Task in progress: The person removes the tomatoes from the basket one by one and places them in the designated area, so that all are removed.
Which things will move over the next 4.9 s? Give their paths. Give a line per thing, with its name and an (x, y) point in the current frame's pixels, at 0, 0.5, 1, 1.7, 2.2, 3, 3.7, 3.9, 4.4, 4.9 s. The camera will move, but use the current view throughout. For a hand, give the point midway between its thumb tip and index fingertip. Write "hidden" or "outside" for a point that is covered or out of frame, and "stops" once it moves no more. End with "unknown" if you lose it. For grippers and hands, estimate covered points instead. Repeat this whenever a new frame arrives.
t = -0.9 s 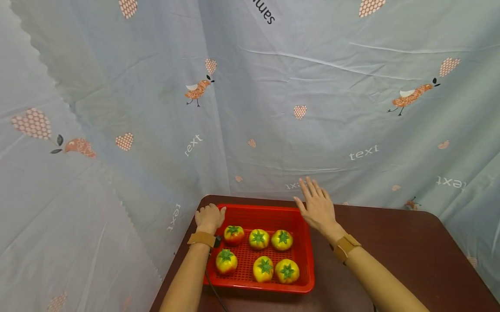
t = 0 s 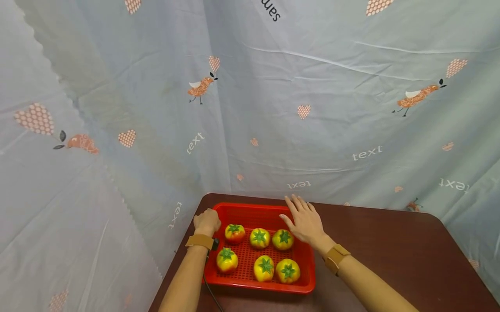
right hand: (273, 206) (270, 216) (270, 219) (271, 225) (269, 229) (268, 235) (269, 238) (269, 238) (270, 236) (270, 230)

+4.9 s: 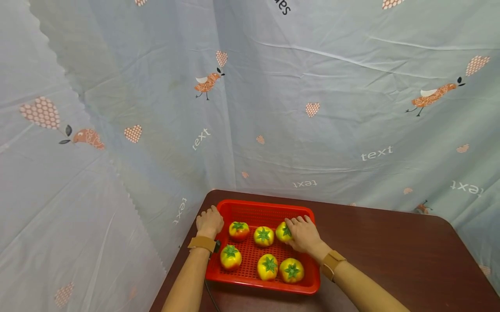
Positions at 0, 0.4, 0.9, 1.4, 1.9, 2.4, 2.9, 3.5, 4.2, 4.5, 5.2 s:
yellow-green tomato: (285, 232) (287, 226) (290, 218) (296, 211) (305, 207) (316, 201) (324, 198) (332, 202) (334, 213) (335, 221) (335, 229)
right hand: (275, 229) (276, 223) (280, 216) (286, 210) (294, 205) (304, 198) (314, 196) (321, 200) (323, 212) (324, 217) (323, 226)

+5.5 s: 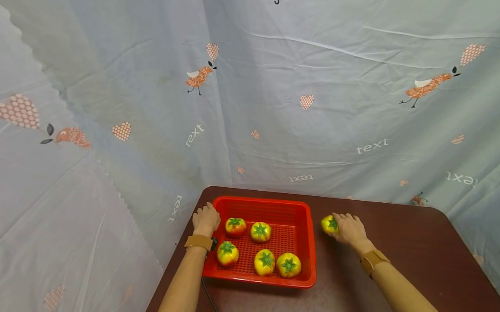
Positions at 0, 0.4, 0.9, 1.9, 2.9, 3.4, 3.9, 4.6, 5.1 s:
right hand: (320, 223) (319, 226) (320, 227) (320, 226) (317, 220) (312, 214) (305, 212) (298, 211) (292, 213)

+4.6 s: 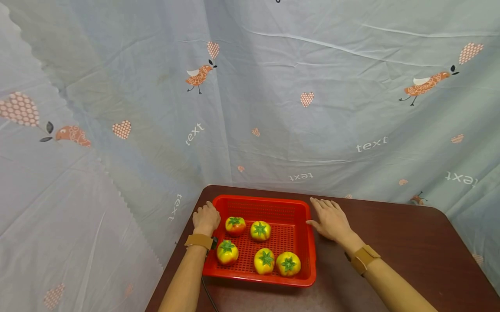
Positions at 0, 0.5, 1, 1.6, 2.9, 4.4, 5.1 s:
right hand: (297, 209) (292, 212) (288, 215) (284, 219) (278, 248) (275, 258) (275, 254)

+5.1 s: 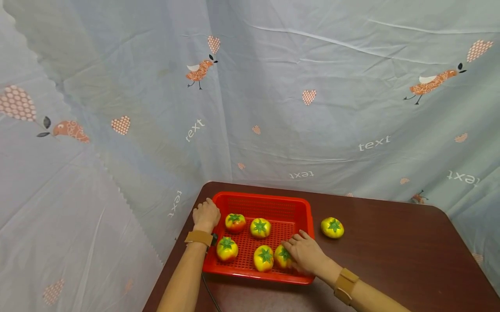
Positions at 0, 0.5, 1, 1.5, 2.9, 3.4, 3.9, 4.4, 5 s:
yellow tomato with red blush: (284, 256) (287, 242) (292, 232) (300, 224) (330, 231) (333, 242) (332, 256) (335, 260) (335, 261)
right hand: (275, 252) (277, 239) (282, 230) (291, 222) (319, 231) (323, 241) (322, 254) (323, 257) (324, 258)

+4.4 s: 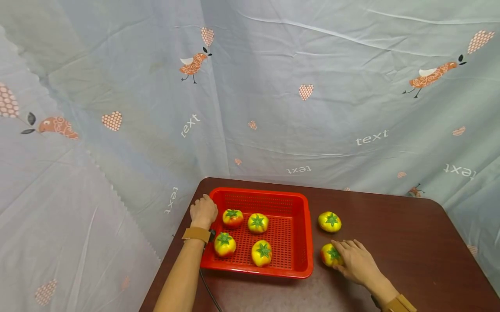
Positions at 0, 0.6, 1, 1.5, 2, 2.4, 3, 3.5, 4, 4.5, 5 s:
right hand: (321, 252) (321, 253) (321, 253) (321, 253) (320, 253) (319, 253) (319, 247) (321, 231) (316, 221) (312, 213) (304, 208)

